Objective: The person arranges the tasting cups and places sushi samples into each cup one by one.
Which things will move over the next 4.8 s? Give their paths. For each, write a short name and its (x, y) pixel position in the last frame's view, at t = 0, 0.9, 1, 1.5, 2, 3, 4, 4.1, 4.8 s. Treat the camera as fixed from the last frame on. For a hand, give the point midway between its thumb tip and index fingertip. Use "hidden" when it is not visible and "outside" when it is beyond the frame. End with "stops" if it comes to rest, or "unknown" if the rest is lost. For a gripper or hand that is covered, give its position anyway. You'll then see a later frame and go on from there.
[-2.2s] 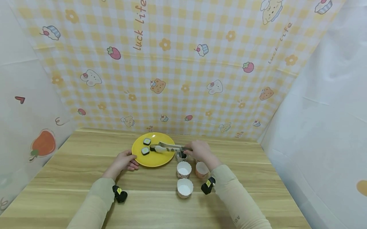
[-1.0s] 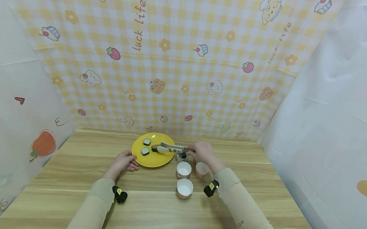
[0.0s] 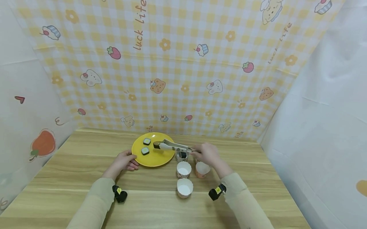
metal tongs with white tips: (177, 147) (182, 148) (182, 149) (187, 151) (193, 156) (206, 167) stops
sushi piece with yellow-brown topping: (157, 145) (161, 146) (161, 146) (165, 148) (171, 151) (182, 161) (182, 165) (182, 166) (183, 169)
right hand: (188, 152) (195, 157) (196, 157) (201, 161) (209, 167) (222, 178) stops

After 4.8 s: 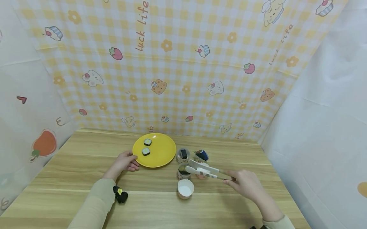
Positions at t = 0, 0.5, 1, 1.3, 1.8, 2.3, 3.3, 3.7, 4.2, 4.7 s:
metal tongs with white tips: (207, 170) (207, 168) (204, 166) (202, 164) (197, 160) (191, 156) (178, 152) (175, 151) (171, 151) (169, 150)
right hand: (222, 179) (222, 177) (219, 176) (217, 173) (211, 169) (203, 165) (190, 160) (186, 160) (182, 160) (179, 158)

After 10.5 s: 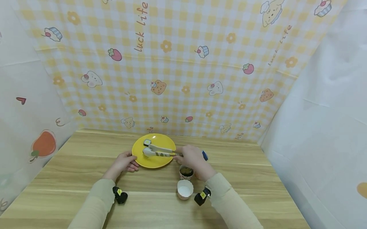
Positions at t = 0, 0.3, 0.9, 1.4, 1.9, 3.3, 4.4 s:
metal tongs with white tips: (162, 151) (162, 151) (162, 150) (164, 151) (167, 152) (185, 155) (207, 161)
sushi roll with pale top: (147, 151) (146, 150) (147, 148) (148, 148) (150, 148) (166, 149) (187, 154)
right hand: (170, 156) (171, 157) (172, 157) (177, 159) (180, 161) (200, 164) (220, 171)

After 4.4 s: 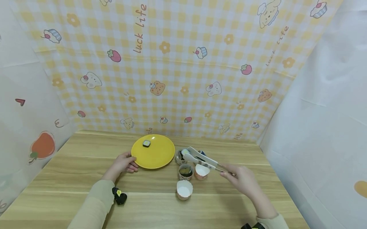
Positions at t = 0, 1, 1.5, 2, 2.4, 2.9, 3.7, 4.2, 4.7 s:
metal tongs with white tips: (206, 161) (215, 168) (218, 170) (221, 172) (221, 171) (221, 173) (220, 173) (218, 170) (214, 166)
sushi roll with pale top: (186, 154) (195, 159) (200, 162) (202, 163) (202, 164) (202, 165) (199, 170) stops
right hand: (219, 171) (230, 179) (235, 182) (238, 183) (237, 183) (238, 184) (236, 184) (234, 181) (229, 177)

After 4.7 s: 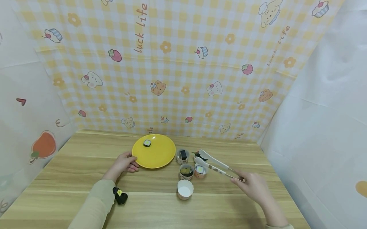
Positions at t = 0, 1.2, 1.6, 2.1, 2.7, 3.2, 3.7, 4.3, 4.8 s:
metal tongs with white tips: (215, 165) (201, 156) (194, 152) (188, 149) (180, 145) (176, 144) (172, 144) (166, 144) (164, 144)
right hand: (230, 177) (213, 165) (207, 160) (200, 156) (190, 150) (186, 149) (180, 149) (174, 148) (171, 147)

